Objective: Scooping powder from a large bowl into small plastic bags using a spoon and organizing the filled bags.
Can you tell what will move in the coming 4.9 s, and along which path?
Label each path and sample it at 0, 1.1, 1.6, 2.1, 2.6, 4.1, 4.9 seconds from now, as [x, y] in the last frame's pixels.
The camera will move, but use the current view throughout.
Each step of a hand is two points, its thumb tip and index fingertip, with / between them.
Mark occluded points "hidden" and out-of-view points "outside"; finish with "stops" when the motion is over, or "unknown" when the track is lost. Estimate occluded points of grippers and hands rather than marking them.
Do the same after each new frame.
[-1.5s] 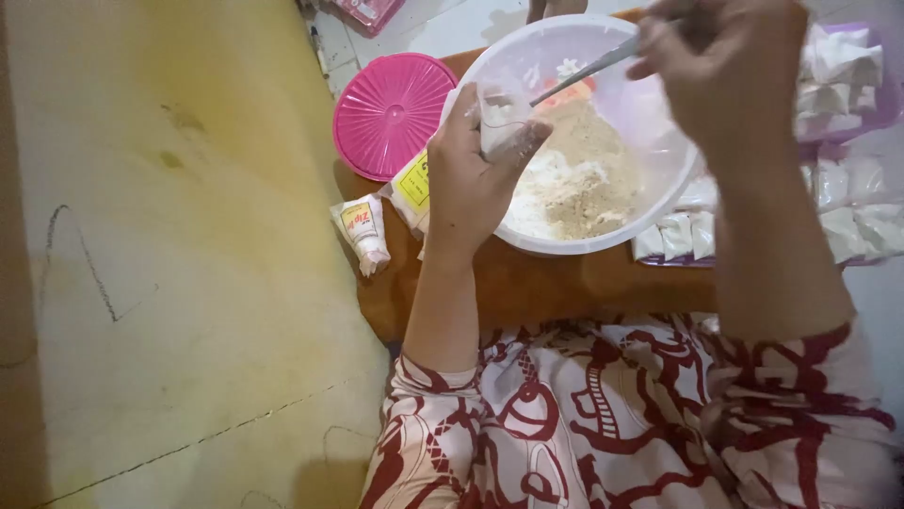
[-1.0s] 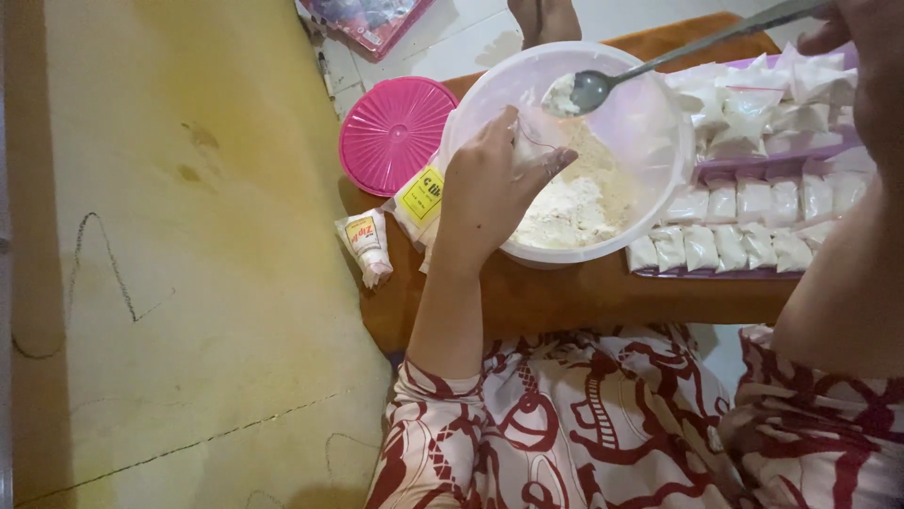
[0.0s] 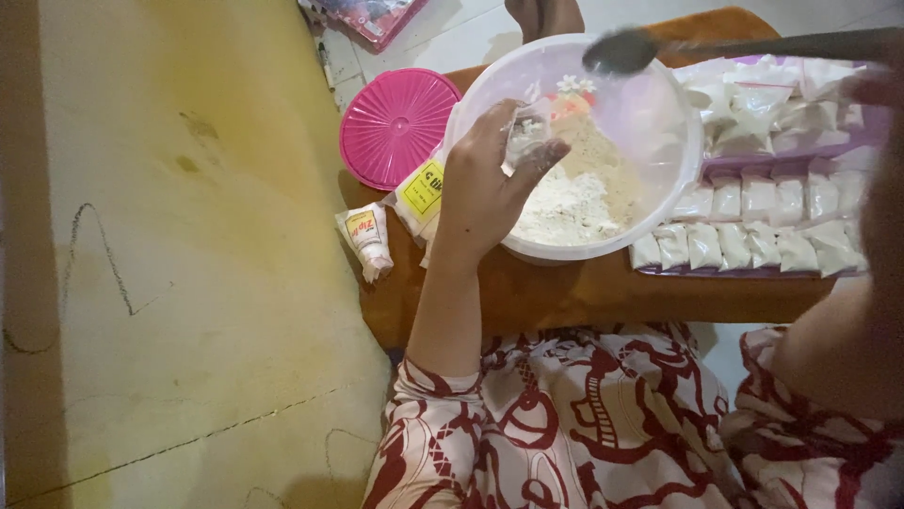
long metal spoon: hidden [551, 121] [555, 120] [564, 106] [628, 72] [681, 100] [565, 113]
small zip bag of white powder: [525, 140] [505, 133] [505, 131] [505, 130] [521, 130] [530, 140] [527, 137]

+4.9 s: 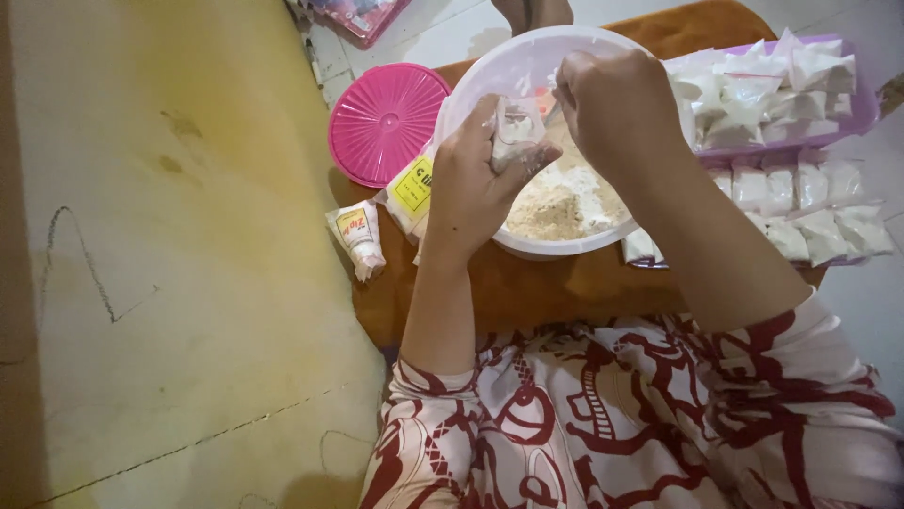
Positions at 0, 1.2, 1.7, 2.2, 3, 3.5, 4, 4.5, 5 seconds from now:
long metal spoon: [555, 107] [558, 103] [562, 91] [642, 71] [693, 56] [643, 108] [643, 140] [602, 152] [586, 152]
left hand: [559, 151]/[519, 119] [556, 155]/[514, 125] [556, 157]/[511, 139] [559, 154]/[512, 146] [564, 165]/[501, 113] [565, 162]/[501, 108] [550, 158]/[509, 116] [538, 141]/[505, 106] [550, 142]/[508, 103]
right hand: [564, 86]/[574, 91] [574, 87]/[578, 79] [593, 65]/[594, 63] [724, 31]/[728, 30] [861, 7]/outside [785, 66]/[797, 66] [777, 203]/[762, 206] [614, 108]/[619, 114] [578, 110]/[582, 70]

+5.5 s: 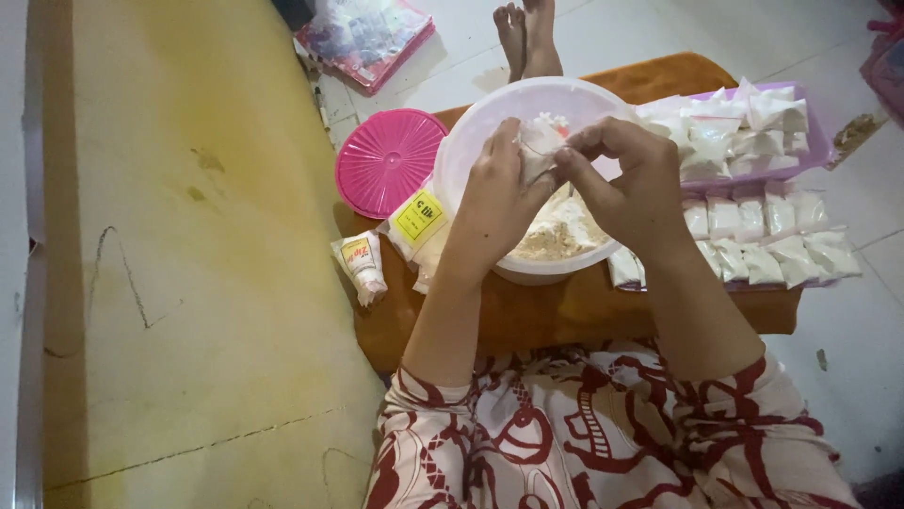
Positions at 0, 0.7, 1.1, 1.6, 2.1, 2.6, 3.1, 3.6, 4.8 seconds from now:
small zip bag of white powder: [538, 150] [539, 167] [535, 170] [531, 168] [539, 173] [541, 177] stops
left hand: [565, 171]/[518, 128] [517, 147]/[517, 149] [516, 146]/[516, 147] [510, 144]/[514, 148] [516, 145]/[518, 154] [524, 149]/[524, 156] [537, 159]/[533, 156] [536, 166]/[525, 147] [525, 165]/[501, 164]
right hand: [558, 148]/[568, 150] [565, 148]/[568, 156] [560, 154]/[563, 159] [559, 149]/[564, 153] [558, 160]/[574, 140] [562, 159]/[577, 142] [562, 164]/[584, 137] [555, 168]/[571, 141] [571, 158]/[581, 146]

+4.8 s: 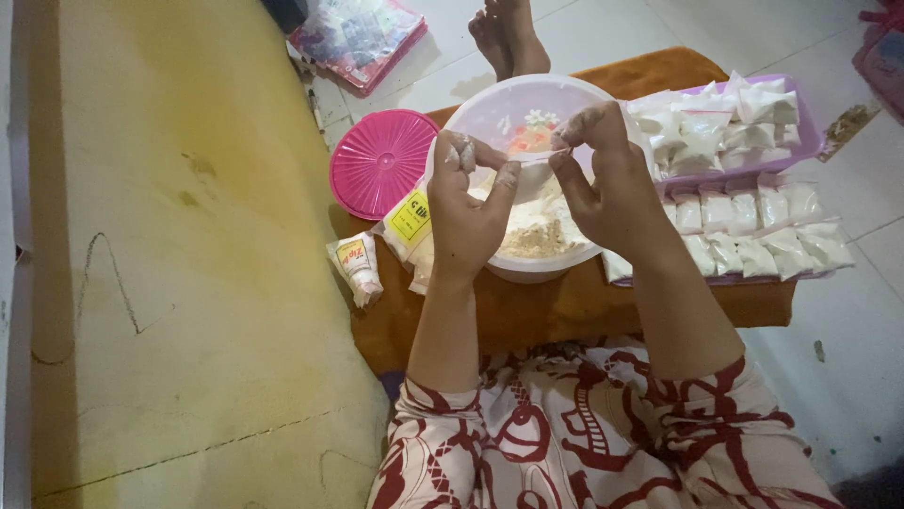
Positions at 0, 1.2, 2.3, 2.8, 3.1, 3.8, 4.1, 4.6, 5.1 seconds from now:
small zip bag of white powder: [534, 174] [543, 173] [534, 159] [612, 118] [789, 155] [714, 205] [712, 212] [727, 212] hidden
right hand: [558, 153]/[566, 141] [568, 146]/[604, 139] [528, 202]/[541, 115] [580, 161]/[615, 110] [777, 180]/[789, 156] [714, 217]/[740, 193] [683, 212]/[709, 195] [706, 184]/[721, 185] [532, 172]/[537, 152]

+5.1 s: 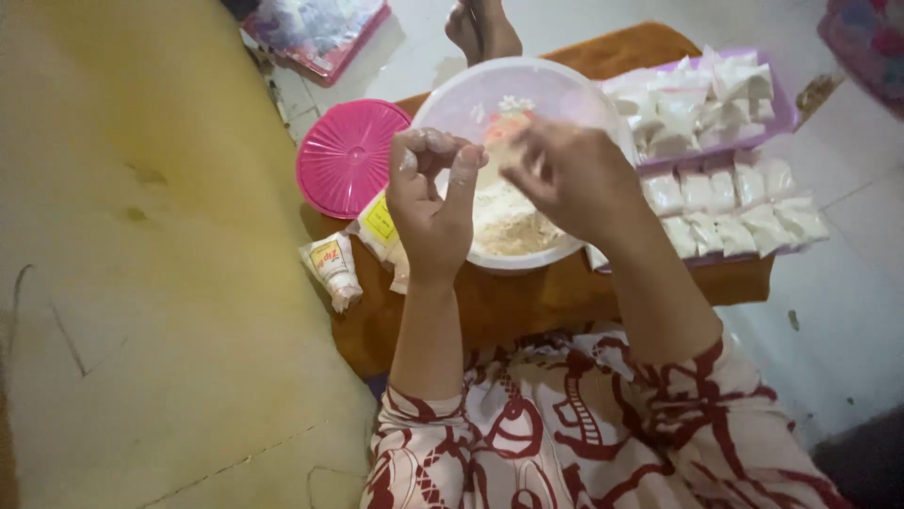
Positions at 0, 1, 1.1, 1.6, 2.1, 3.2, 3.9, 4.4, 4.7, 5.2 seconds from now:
small empty clear zip bag: hidden hidden hidden hidden [342, 205] [498, 145] [511, 139] [504, 160] [500, 159] [507, 133]
left hand: [473, 155]/[446, 149] [430, 271]/[416, 248] [427, 267]/[420, 243] [414, 261]/[411, 238] [353, 220]/[344, 231] [493, 154]/[475, 132] [485, 154]/[480, 148] [491, 160]/[489, 157] [486, 157]/[484, 152] [462, 147]/[451, 120]
right hand: [510, 159]/[514, 136] [517, 162]/[522, 151] [516, 163]/[520, 149] [508, 166]/[512, 147] [514, 156]/[517, 145] [515, 154]/[521, 140] [538, 141]/[539, 115] [520, 164]/[513, 154] [515, 171]/[511, 171] [533, 144]/[540, 151]

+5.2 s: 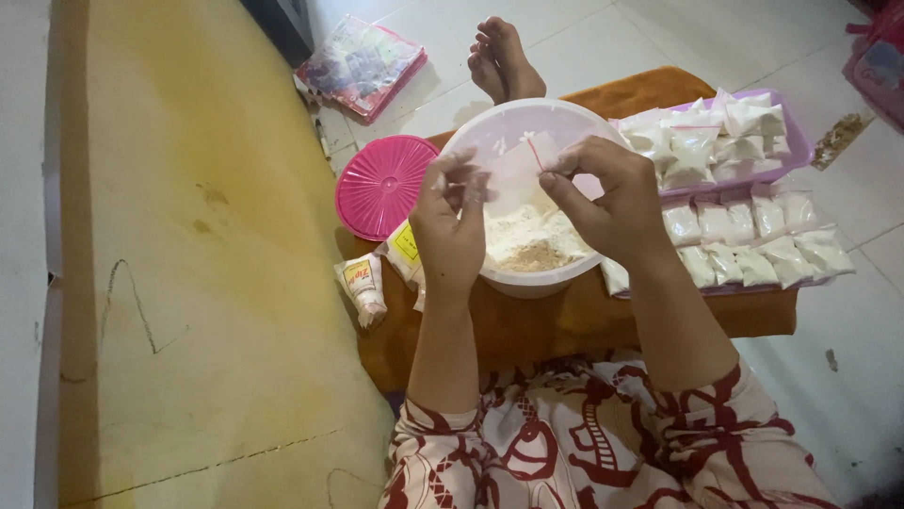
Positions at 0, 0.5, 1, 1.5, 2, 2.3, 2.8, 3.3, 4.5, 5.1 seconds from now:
long metal spoon: hidden hidden hidden hidden [553, 189] [541, 181] [525, 169] [513, 169] [521, 157] [623, 103]
small empty clear zip bag: [520, 163] [528, 177] [513, 181] [513, 186] [487, 184] [458, 184] [456, 178] [456, 181] [457, 184] [502, 185]
left hand: [479, 174]/[470, 151] [552, 192]/[514, 134] [543, 200]/[515, 163] [538, 204]/[506, 170] [519, 185]/[487, 165] [501, 182]/[465, 158] [499, 181]/[463, 159] [500, 182]/[463, 160] [495, 183]/[464, 165] [532, 196]/[483, 160]
right hand: [543, 173]/[549, 179] [561, 179]/[531, 187] [533, 196]/[512, 196] [528, 200]/[525, 210] [591, 152]/[574, 115] [562, 202]/[554, 170] [553, 146]/[578, 169] [535, 155]/[554, 165] [543, 140]/[541, 133] [712, 59]/[690, 63]

